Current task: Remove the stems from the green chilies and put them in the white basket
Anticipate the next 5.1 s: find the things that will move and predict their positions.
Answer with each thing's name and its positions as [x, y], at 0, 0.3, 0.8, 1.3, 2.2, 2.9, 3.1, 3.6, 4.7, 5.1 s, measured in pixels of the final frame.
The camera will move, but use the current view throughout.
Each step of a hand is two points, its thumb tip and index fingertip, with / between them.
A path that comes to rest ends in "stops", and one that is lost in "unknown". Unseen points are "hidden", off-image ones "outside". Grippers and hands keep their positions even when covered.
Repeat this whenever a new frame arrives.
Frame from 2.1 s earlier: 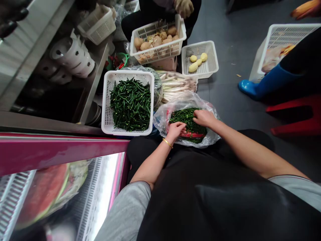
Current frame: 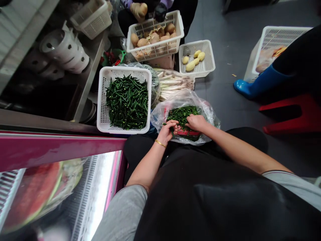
handful of green chilies: [171, 127] [177, 129] [167, 126] [166, 125] [165, 121] [163, 118] [173, 120] [165, 117] [164, 122] [184, 125]
left hand: [177, 124]/[178, 124] [187, 125]/[184, 130] [176, 122]/[177, 126] [175, 119]/[174, 124] [175, 118]/[172, 120] [173, 116]/[172, 118] [179, 120]/[178, 121] [175, 117]/[174, 120] [175, 118]/[170, 120] [189, 127]/[186, 128]
right hand: [188, 122]/[191, 121] [184, 132]/[189, 134] [188, 123]/[195, 131] [194, 128]/[198, 128] [190, 120]/[190, 119] [185, 117]/[183, 116] [182, 119]/[180, 118] [185, 128]/[184, 128] [191, 130]/[194, 130] [190, 124]/[194, 125]

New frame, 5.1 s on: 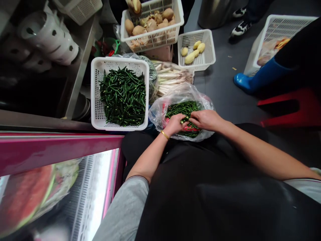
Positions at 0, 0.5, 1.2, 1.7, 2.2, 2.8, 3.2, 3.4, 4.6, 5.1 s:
handful of green chilies: [183, 121] [159, 116] [168, 125] [175, 137] [162, 129] [177, 134] [171, 131] [168, 127] [179, 125] [168, 121]
left hand: [188, 124]/[185, 124] [164, 104]/[163, 111] [178, 120]/[176, 122] [186, 140]/[185, 140] [170, 124]/[168, 123] [186, 136]/[184, 136] [172, 124]/[174, 126] [172, 122]/[172, 124] [186, 117]/[183, 117] [176, 117]/[174, 117]
right hand: [190, 120]/[193, 121] [178, 123]/[182, 123] [175, 127]/[179, 130] [177, 121]/[182, 130] [173, 122]/[178, 123] [180, 130]/[188, 136] [184, 127]/[184, 122] [191, 135]/[190, 132] [188, 123]/[189, 124] [185, 123]/[186, 123]

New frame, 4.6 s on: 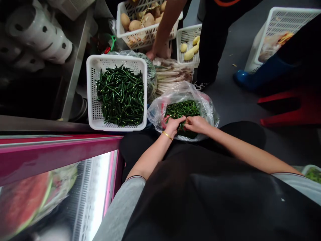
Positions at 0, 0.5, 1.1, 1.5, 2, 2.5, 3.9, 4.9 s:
handful of green chilies: [178, 125] [168, 121] [168, 122] [172, 123] [172, 125] [161, 121] [124, 95] hidden
left hand: [186, 117]/[183, 117] [176, 118]/[174, 117] [173, 116]/[173, 114] [181, 119]/[179, 116] [182, 125]/[182, 121] [165, 116]/[165, 114] [131, 92]/[127, 87] [175, 116]/[176, 114]
right hand: [187, 123]/[189, 124] [185, 123]/[186, 123] [188, 120]/[188, 120] [181, 116]/[181, 117] [181, 118]/[185, 120] [183, 118]/[186, 119] [182, 116]/[182, 116] [179, 117]/[178, 114]

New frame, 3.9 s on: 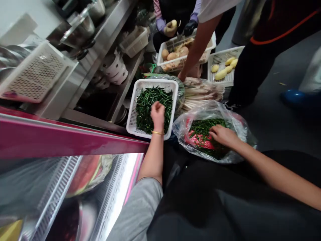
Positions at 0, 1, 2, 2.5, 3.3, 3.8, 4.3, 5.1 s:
handful of green chilies: hidden hidden hidden [191, 138] [190, 135] [195, 132] [190, 132] [192, 132]
left hand: [163, 105]/[160, 101] [200, 131]/[201, 128] [206, 144]/[205, 143] [199, 130]/[194, 134] [196, 127]/[194, 131] [198, 127]/[198, 130] [193, 123]/[193, 127] [199, 127]/[198, 132]
right hand: [208, 132]/[208, 132] [205, 132]/[204, 129] [213, 143]/[213, 145] [211, 134]/[212, 135] [204, 127]/[206, 129] [201, 133]/[204, 132] [212, 132]/[210, 130] [205, 126]/[207, 132]

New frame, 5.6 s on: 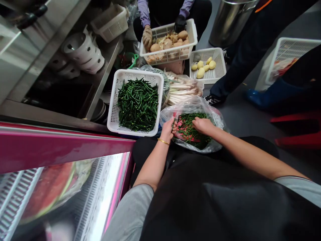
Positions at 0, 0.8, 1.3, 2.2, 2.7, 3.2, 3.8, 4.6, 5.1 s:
handful of green chilies: [174, 127] [177, 128] [179, 123] [177, 126] [179, 129] [180, 126] [171, 121] [174, 125] [175, 127]
left hand: [176, 114]/[176, 123] [180, 120]/[180, 124] [188, 126]/[183, 127] [179, 120]/[181, 123] [185, 124]/[182, 126] [189, 126]/[186, 128] [178, 117]/[176, 120] [181, 118]/[180, 117] [181, 121]/[179, 120]
right hand: [190, 125]/[192, 124] [194, 115]/[196, 116] [196, 127]/[194, 126] [187, 114]/[185, 112] [187, 116]/[186, 115] [190, 129]/[188, 128] [192, 129]/[192, 133] [186, 120]/[187, 122] [186, 121]/[186, 122]

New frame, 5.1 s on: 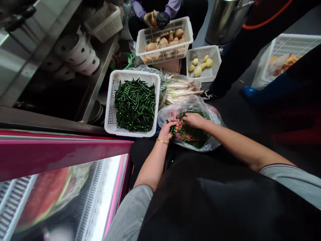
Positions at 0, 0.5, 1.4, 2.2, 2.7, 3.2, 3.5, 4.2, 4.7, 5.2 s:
handful of green chilies: [173, 128] [177, 131] [181, 123] [175, 127] [172, 125] [180, 134] [172, 125] stops
left hand: [178, 122]/[176, 121] [186, 126]/[183, 128] [188, 125]/[185, 123] [183, 125]/[180, 126] [180, 121]/[177, 123] [185, 127]/[182, 129] [177, 128]/[174, 128] [177, 124]/[174, 125] [180, 126]/[178, 125] [176, 122]/[175, 122]
right hand: [184, 122]/[184, 122] [184, 117]/[183, 116] [188, 120]/[188, 121] [188, 123]/[190, 124] [180, 119]/[186, 120] [190, 137]/[189, 138] [180, 122]/[177, 121] [187, 121]/[187, 121] [186, 124]/[187, 123] [185, 119]/[186, 118]

